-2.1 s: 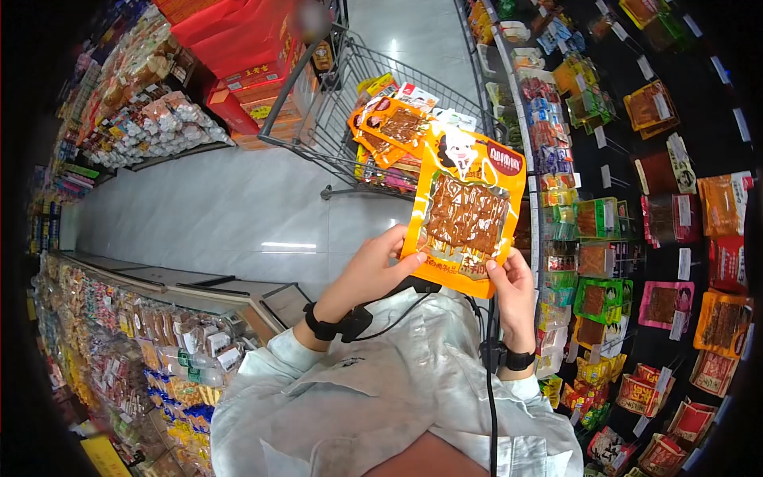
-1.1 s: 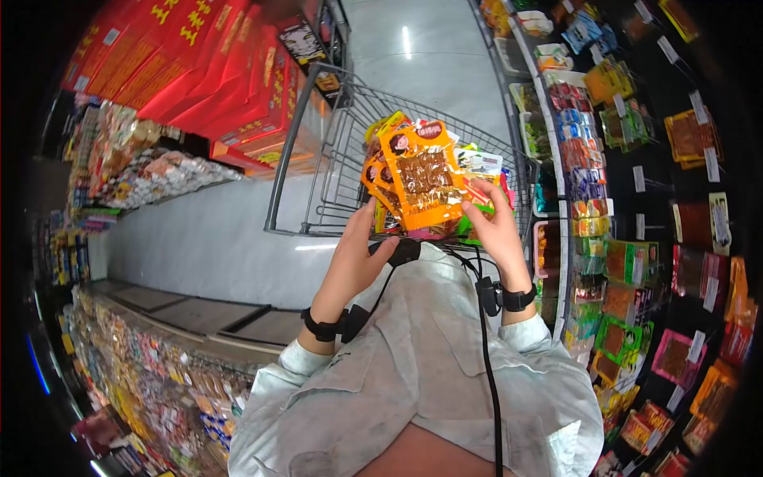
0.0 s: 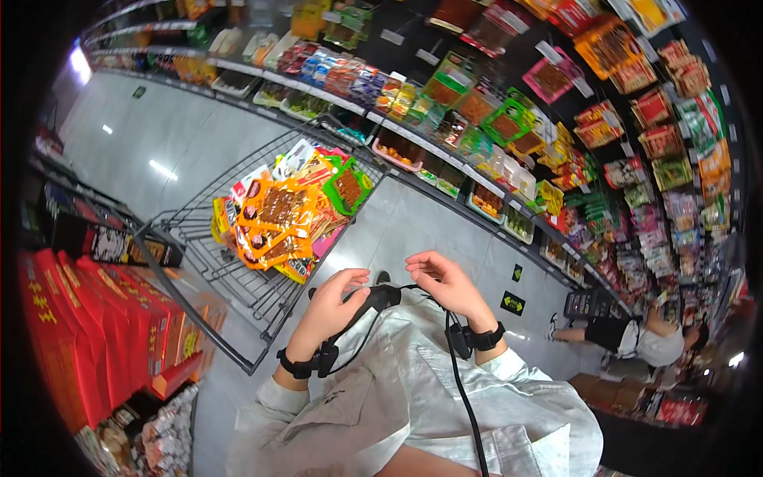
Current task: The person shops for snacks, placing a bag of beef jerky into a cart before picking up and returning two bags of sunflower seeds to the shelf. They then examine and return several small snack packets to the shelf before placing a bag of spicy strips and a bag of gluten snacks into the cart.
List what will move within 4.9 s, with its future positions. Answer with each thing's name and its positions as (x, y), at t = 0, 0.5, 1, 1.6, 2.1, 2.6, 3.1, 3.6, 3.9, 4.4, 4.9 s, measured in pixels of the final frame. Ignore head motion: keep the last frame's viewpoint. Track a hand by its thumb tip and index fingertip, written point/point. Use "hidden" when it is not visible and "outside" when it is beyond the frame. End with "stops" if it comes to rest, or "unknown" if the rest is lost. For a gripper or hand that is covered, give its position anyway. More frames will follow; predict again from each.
red and tan sunflower seed bag: (598, 131) (598, 131) (598, 131) (598, 131) (598, 131) (598, 131) (598, 134) (601, 156) (598, 160) (561, 150) (507, 137)
left hand: (365, 291)/(366, 273) (472, 292)/(470, 277) (540, 286)/(541, 276) (558, 214)/(557, 211) (559, 177)/(557, 176) (590, 145)/(587, 138) (593, 143)/(590, 123) (603, 155)/(597, 147) (604, 156)/(595, 149) (573, 155)/(560, 143) (535, 155)/(512, 145)
right hand: (416, 275)/(410, 263) (497, 284)/(493, 273) (539, 283)/(534, 276) (570, 222)/(569, 216) (580, 192)/(579, 187) (603, 158)/(605, 154) (605, 148)/(606, 143) (609, 169)/(610, 163) (606, 173)/(607, 167) (581, 159)/(578, 154) (538, 134)/(532, 133)

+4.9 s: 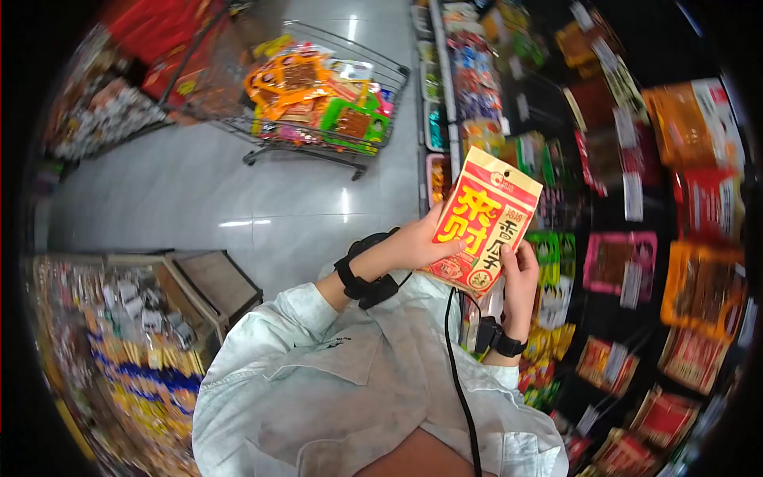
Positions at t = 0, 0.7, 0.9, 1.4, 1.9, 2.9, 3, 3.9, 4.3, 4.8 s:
red and tan sunflower seed bag: (482, 222) (402, 183) (402, 184) (379, 152) (307, 135) (279, 110) stops
left hand: (462, 245)/(458, 210) (414, 187)/(394, 166) (413, 194)/(393, 169) (336, 159)/(325, 142) (253, 127)/(253, 125) unknown
right hand: (504, 245)/(503, 239) (435, 174)/(435, 156) (434, 170)/(432, 154) (371, 151)/(382, 134) (274, 116)/(286, 96) (300, 68)/(310, 64) (292, 74)/(302, 70) (278, 173)/(292, 168) (340, 255)/(353, 249) (356, 282)/(369, 279)

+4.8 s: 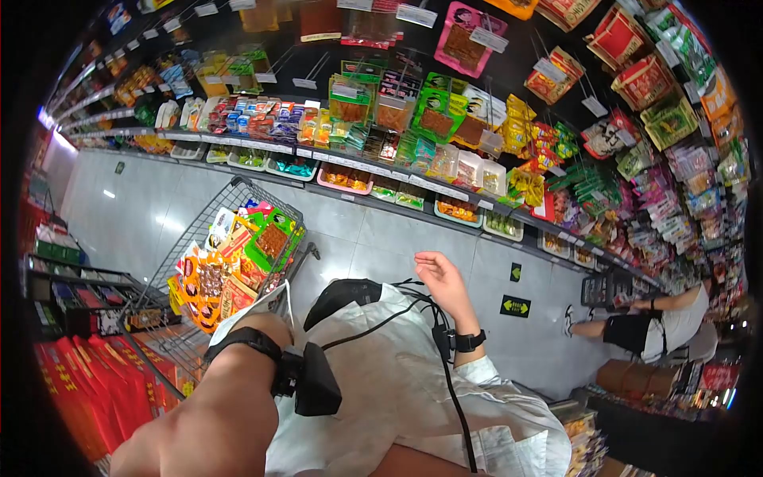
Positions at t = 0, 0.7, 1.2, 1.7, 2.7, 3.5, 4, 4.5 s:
green sunflower seed bag: (671, 124) (671, 124) (671, 124) (671, 124) (671, 124) (669, 119) (672, 149) (655, 157)
left hand: outside (71, 331)/(42, 294) (474, 209)/(491, 211) (533, 241)/(534, 240) (575, 175)/(576, 176) (655, 152)/(654, 124) (665, 151)/(663, 135) (654, 178)/(651, 161)
right hand: (417, 268)/(417, 257) (422, 276)/(427, 265) (466, 280)/(469, 271) (542, 265)/(543, 258) (591, 221)/(592, 217) (659, 152)/(663, 147) (660, 168)/(664, 168) (650, 183)/(648, 174)

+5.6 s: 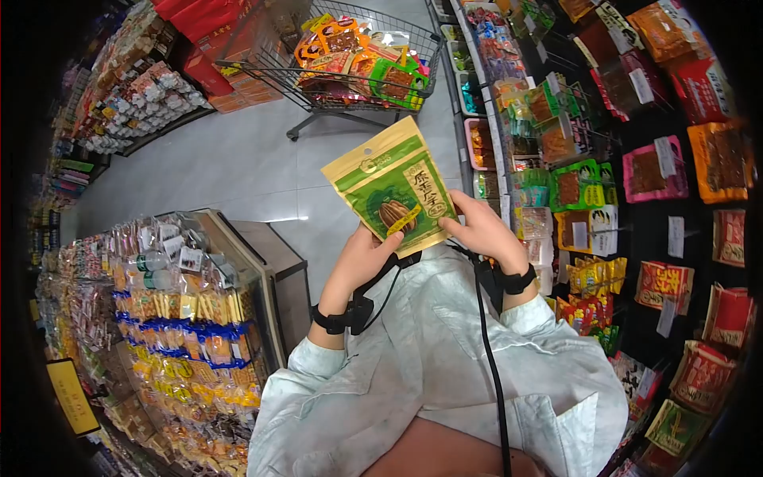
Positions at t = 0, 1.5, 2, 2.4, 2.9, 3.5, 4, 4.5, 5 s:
green sunflower seed bag: (391, 191) (405, 54) stops
left hand: (400, 235)/(394, 214) (371, 14)/(376, 20) outside unknown
right hand: (446, 220)/(444, 202) (413, 37)/(424, 36) (535, 29)/(552, 23) (622, 17)/outside unknown

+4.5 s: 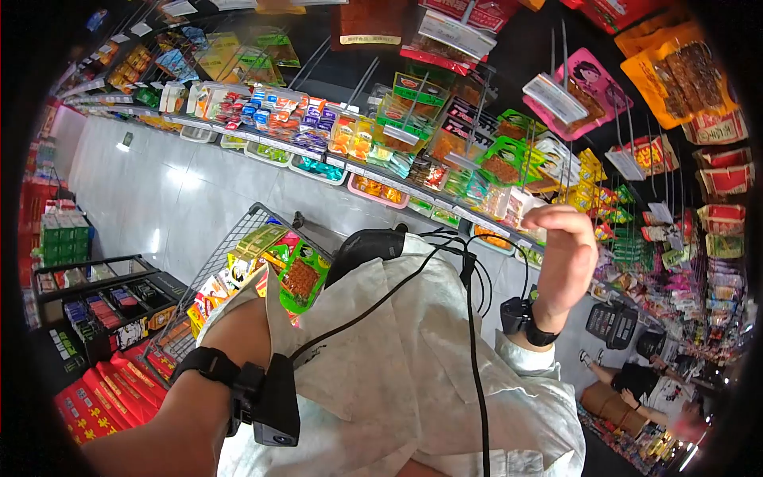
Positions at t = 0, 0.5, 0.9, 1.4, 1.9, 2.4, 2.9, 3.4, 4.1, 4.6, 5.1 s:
green-topped clear snack packet: (402, 126) (402, 126) (402, 126) (406, 129) (411, 136) (407, 139) (399, 158) (382, 187) (354, 254) (269, 305) (280, 297)
right hand: (590, 252)/(541, 218) (467, 138)/(462, 135) (436, 141)/(433, 133) (429, 137)/(430, 129) (429, 139)/(432, 126) (428, 140)/(429, 127) (432, 144)/(427, 142) (427, 161)/(423, 166) (351, 266)/(347, 261) (268, 320)/(261, 313) (345, 316)/(342, 310)

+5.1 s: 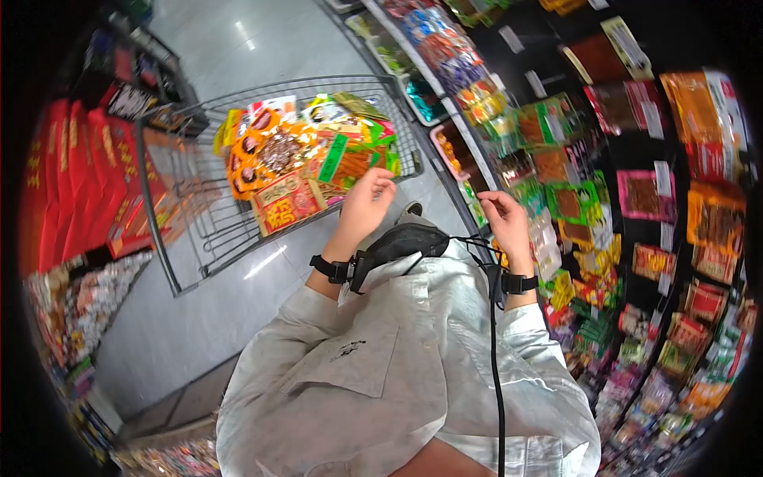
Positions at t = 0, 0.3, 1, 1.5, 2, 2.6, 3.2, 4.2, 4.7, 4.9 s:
green-topped clear snack packet: (539, 124) (539, 124) (539, 124) (539, 124) (539, 124) (539, 129) (536, 132) (526, 147) (519, 157) (527, 159)
left hand: (393, 188)/(390, 178) (450, 185)/(448, 179) (514, 216)/(512, 210) (534, 197)/(533, 193) (559, 126)/(559, 122) (562, 111)/(568, 111) (557, 114)/(553, 115) (564, 119)/(548, 119) (545, 137)/(532, 136) (552, 142)/(546, 140)
right hand: (487, 202)/(483, 197) (518, 236)/(516, 231) (556, 244)/(554, 239) (564, 239)/(562, 234) (587, 174)/(586, 169) (569, 144)/(567, 135) (570, 144)/(565, 140) (562, 147)/(558, 147) (558, 151)/(553, 151) (568, 153)/(563, 153)

